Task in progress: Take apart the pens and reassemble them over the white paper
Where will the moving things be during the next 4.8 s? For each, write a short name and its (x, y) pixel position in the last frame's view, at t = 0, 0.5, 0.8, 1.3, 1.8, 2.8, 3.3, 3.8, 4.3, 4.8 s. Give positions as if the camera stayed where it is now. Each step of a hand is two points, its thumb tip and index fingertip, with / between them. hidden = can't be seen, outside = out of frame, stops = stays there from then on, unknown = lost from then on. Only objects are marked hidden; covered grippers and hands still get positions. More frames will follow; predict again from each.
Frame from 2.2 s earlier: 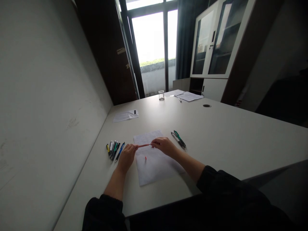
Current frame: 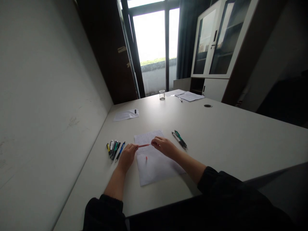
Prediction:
small pink pen tip: (146, 158) (146, 158) (146, 158) (146, 158) (146, 158) (150, 148) (152, 142) (151, 143) hidden hidden
right hand: (152, 144)/(152, 145) (152, 145)/(151, 146) (151, 146)/(151, 145) (152, 145)/(151, 146) (152, 146)/(152, 146) (148, 156)/(147, 157) (152, 143)/(151, 143) stops

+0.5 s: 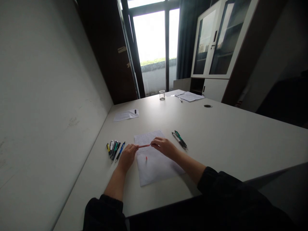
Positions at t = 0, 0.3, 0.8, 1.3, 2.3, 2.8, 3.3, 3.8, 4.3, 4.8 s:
small pink pen tip: (146, 158) (146, 158) (146, 158) (146, 158) (150, 148) (152, 142) (151, 143) hidden hidden hidden
right hand: (152, 145)/(151, 146) (151, 146)/(151, 146) (152, 146)/(151, 146) (153, 146)/(152, 147) (148, 156)/(147, 157) (152, 144)/(151, 143) stops

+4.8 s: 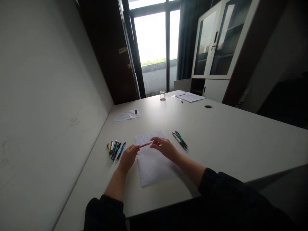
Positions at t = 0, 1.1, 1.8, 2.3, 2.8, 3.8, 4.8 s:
left hand: (138, 149)/(141, 148) (138, 150)/(142, 148) (138, 150)/(142, 148) (138, 150)/(141, 148) (138, 150)/(141, 148) (140, 150)/(143, 147) (139, 149)/(137, 143)
right hand: (151, 146)/(151, 142) (152, 144)/(152, 144) (152, 145)/(151, 145) (152, 145)/(151, 144) (152, 145)/(152, 145) (154, 145)/(153, 149) (151, 150)/(148, 148)

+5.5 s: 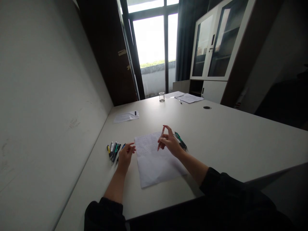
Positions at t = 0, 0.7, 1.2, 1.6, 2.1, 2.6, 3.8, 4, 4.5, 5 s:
pink pen barrel: (161, 138) (161, 138) (161, 137) (161, 136) (160, 140) (146, 145) (145, 146) (146, 145) (146, 145) (149, 141)
left hand: (135, 147)/(135, 144) (135, 147)/(135, 145) (135, 148)/(136, 145) (136, 149)/(137, 148) (139, 160)/(139, 151) stops
right hand: (161, 139)/(163, 127) (161, 139)/(163, 127) (161, 138)/(164, 126) (159, 138)/(165, 125) (153, 141)/(154, 143) (140, 149)/(141, 153) (140, 150)/(141, 153) (141, 149)/(141, 153) (141, 150)/(141, 153) (143, 143)/(146, 148)

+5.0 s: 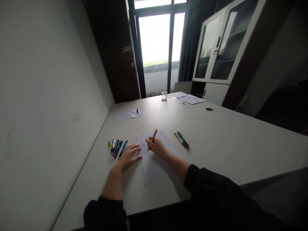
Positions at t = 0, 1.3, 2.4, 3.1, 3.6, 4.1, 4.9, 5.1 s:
pink pen barrel: (153, 139) hidden (189, 135) hidden hidden hidden hidden hidden
yellow and black pen: (110, 146) (110, 146) (110, 146) (111, 146) (111, 145) (105, 149) (113, 143) (116, 142)
left hand: (142, 158)/(142, 149) (141, 159)/(140, 151) (141, 159)/(141, 152) (120, 145)/(121, 143) (111, 149)/(113, 147) (111, 151)/(110, 151) unknown

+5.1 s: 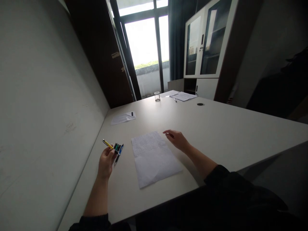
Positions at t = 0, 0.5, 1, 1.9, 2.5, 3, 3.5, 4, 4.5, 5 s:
yellow and black pen: (111, 147) (135, 147) (137, 146) (137, 145) (141, 150) (142, 153) stops
left hand: (115, 150)/(113, 147) (139, 148)/(138, 147) (136, 145)/(125, 139) (136, 145)/(129, 139) (143, 153)/(144, 149) (145, 155)/(147, 152) stops
right hand: (167, 135)/(164, 134) (146, 151)/(144, 148) (147, 151)/(147, 152) (147, 151)/(148, 152) (149, 149)/(151, 154) (152, 152)/(150, 155) (148, 152)/(148, 151) stops

